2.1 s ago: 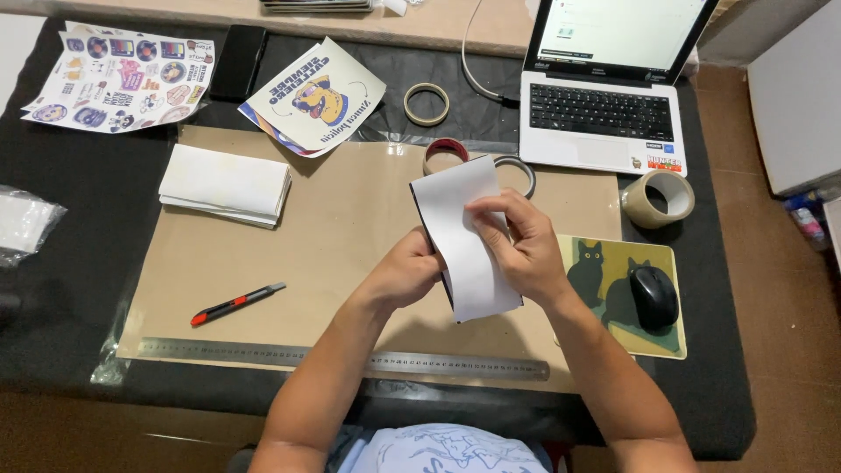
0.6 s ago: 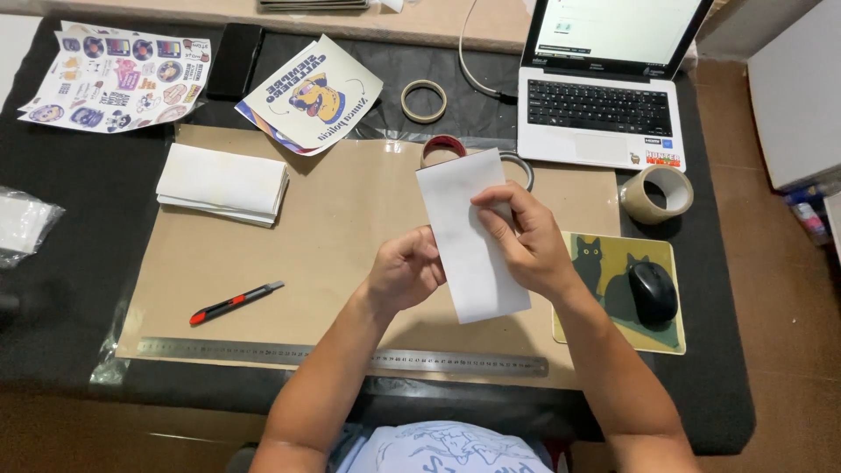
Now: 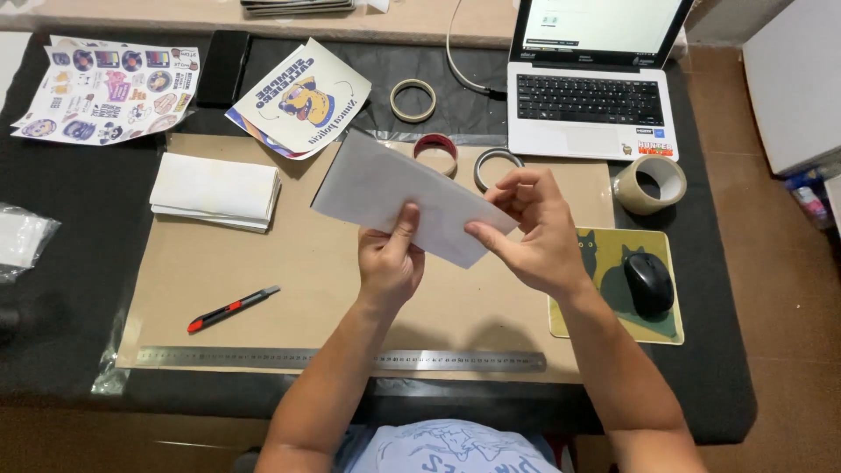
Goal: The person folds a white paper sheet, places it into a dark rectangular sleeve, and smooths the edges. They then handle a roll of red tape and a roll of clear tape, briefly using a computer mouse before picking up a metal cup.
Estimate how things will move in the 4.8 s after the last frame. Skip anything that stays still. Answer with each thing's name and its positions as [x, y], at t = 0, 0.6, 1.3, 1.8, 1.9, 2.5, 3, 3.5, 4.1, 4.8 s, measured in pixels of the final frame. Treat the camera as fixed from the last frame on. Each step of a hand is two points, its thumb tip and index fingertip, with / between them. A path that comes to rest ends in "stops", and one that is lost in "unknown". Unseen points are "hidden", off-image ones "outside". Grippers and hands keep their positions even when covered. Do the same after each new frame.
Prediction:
white paper folded around dark sleeve: [410, 198] [409, 206] [410, 197] [421, 195] [421, 195] [454, 190] [504, 193] [475, 171] [475, 179] [491, 177]
left hand: [410, 206]/[406, 182] [396, 209]/[392, 180] [436, 206]/[419, 182] [411, 199]/[395, 173] [408, 197]/[392, 172] [441, 179]/[444, 155] [510, 189]/[529, 166] [452, 175]/[440, 146] [431, 179]/[402, 151] [390, 167]/[380, 163]
right hand: [472, 228]/[499, 184] [495, 236]/[528, 199] [498, 226]/[505, 202] [514, 218]/[525, 195] [515, 221]/[526, 197] [494, 256]/[571, 234] [505, 257]/[564, 288] [557, 199]/[622, 187] [556, 213]/[579, 167] [566, 208]/[590, 160]

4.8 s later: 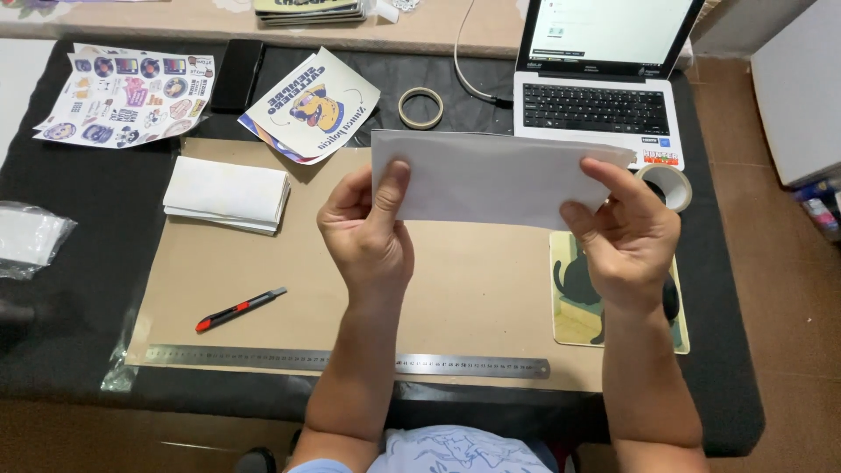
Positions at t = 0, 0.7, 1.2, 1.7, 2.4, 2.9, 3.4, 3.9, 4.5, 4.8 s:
white paper folded around dark sleeve: [497, 180] [463, 187] [441, 185] [260, 220] [392, 284] [438, 285] [432, 299] stops
tape roll with red core: [448, 153] [448, 153] [448, 153] [448, 153] [420, 153] [396, 198] [416, 228] [419, 226] stops
left hand: [397, 169]/[388, 166] [452, 191]/[433, 156] [444, 184]/[420, 150] [292, 203]/[281, 192] [377, 277]/[406, 256] [426, 256]/[436, 249] [429, 269]/[444, 269] [431, 270]/[441, 272] [429, 269]/[446, 267] [430, 267]/[449, 265]
right hand: [570, 212]/[594, 165] [538, 223]/[559, 174] [520, 226]/[543, 179] [502, 203]/[498, 170] [436, 174]/[432, 178] [450, 236]/[444, 205] [463, 246]/[466, 221] [464, 245]/[474, 251] [471, 245]/[477, 221] [472, 243]/[479, 220]

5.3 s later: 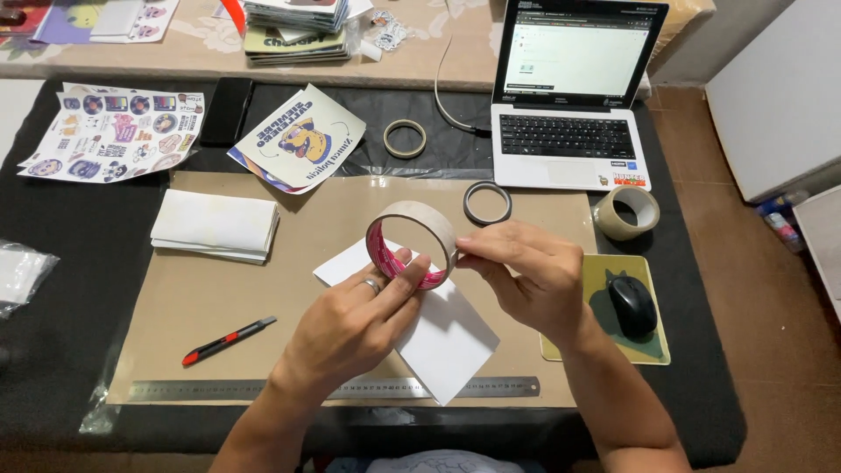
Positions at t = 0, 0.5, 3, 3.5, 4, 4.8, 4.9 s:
white paper folded around dark sleeve: [423, 322] [427, 334] hidden hidden [384, 278] [395, 245] [398, 249]
tape roll with red core: [411, 246] [423, 252] hidden hidden [361, 214] hidden hidden
left hand: [416, 292]/[434, 290] [410, 297]/[418, 298] unknown
right hand: [462, 255]/[454, 246] [483, 263]/[484, 267] unknown

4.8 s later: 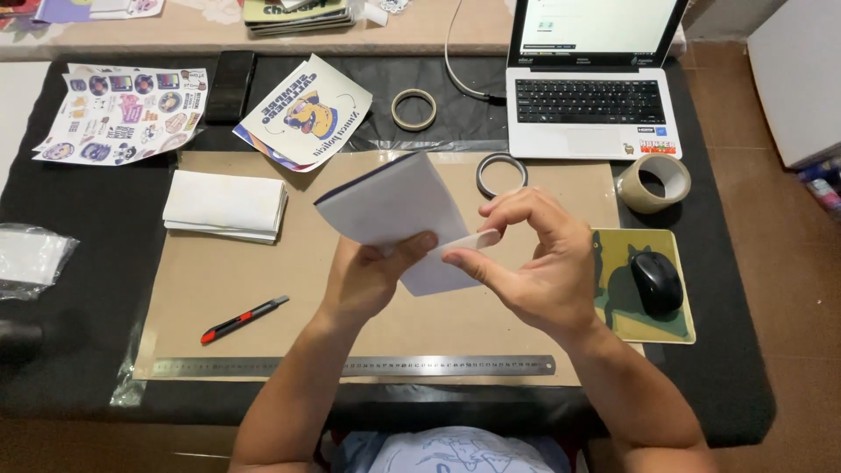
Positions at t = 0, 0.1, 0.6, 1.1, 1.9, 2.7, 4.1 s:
white paper folded around dark sleeve: [401, 221] [402, 225] [405, 236] [399, 257] [403, 260] [424, 230] [371, 212]
left hand: [428, 237]/[419, 212] [434, 245]/[431, 221] [440, 256]/[438, 235] [439, 267]/[446, 247] [446, 267]/[459, 244] [450, 245]/[447, 223] [379, 210]/[384, 202]
right hand: [446, 255]/[488, 234] [447, 251]/[488, 231] [448, 241]/[494, 225] [467, 268]/[491, 204] [475, 254]/[477, 245] [464, 247]/[475, 229] [644, 262]/[662, 235]

